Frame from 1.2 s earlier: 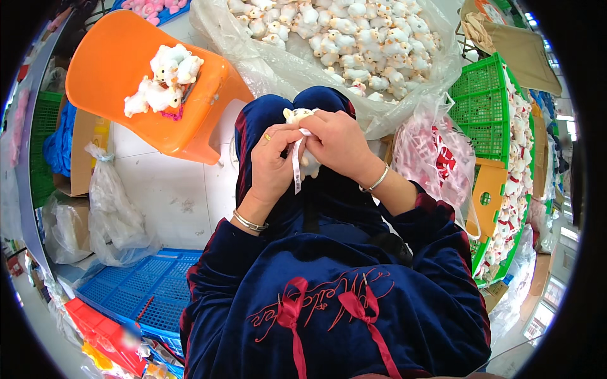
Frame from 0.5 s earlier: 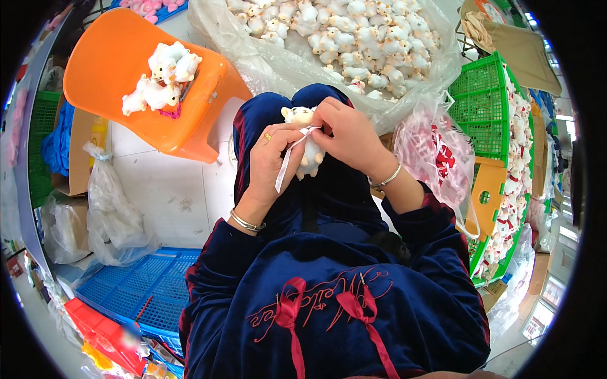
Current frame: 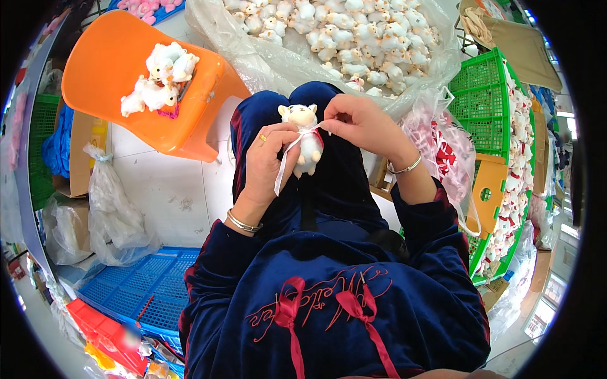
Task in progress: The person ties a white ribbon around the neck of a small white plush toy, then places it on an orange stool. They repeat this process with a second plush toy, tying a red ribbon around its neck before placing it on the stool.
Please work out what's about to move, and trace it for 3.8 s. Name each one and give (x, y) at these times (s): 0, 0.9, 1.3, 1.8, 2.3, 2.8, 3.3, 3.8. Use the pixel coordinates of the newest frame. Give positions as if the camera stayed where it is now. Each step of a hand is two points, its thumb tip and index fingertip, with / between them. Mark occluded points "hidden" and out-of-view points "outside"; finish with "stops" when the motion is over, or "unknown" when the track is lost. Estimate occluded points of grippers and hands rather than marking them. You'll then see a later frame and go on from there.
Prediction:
white printed ribbon: (296, 141) (307, 157) (303, 141) (299, 142) (304, 137) stops
left hand: (298, 146)/(295, 138) (301, 160)/(307, 150) (299, 150)/(300, 146) (300, 142)/(297, 138) (305, 137)/(306, 132) stops
right hand: (324, 127)/(330, 123) (297, 142)/(299, 134) (310, 141)/(312, 135) (306, 134)/(308, 133) (311, 126)/(311, 130) (315, 120)/(317, 127) (321, 128)/(327, 133) (319, 150)/(325, 147)

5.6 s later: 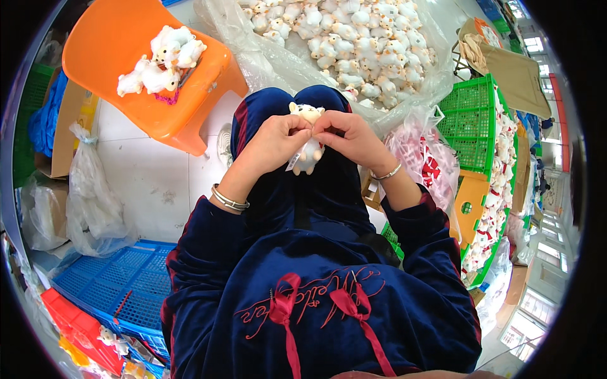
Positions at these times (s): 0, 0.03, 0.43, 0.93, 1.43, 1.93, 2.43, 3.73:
white printed ribbon: (304, 144) (304, 144) (312, 136) (312, 135) (310, 136) (312, 135) (310, 139) (313, 135)

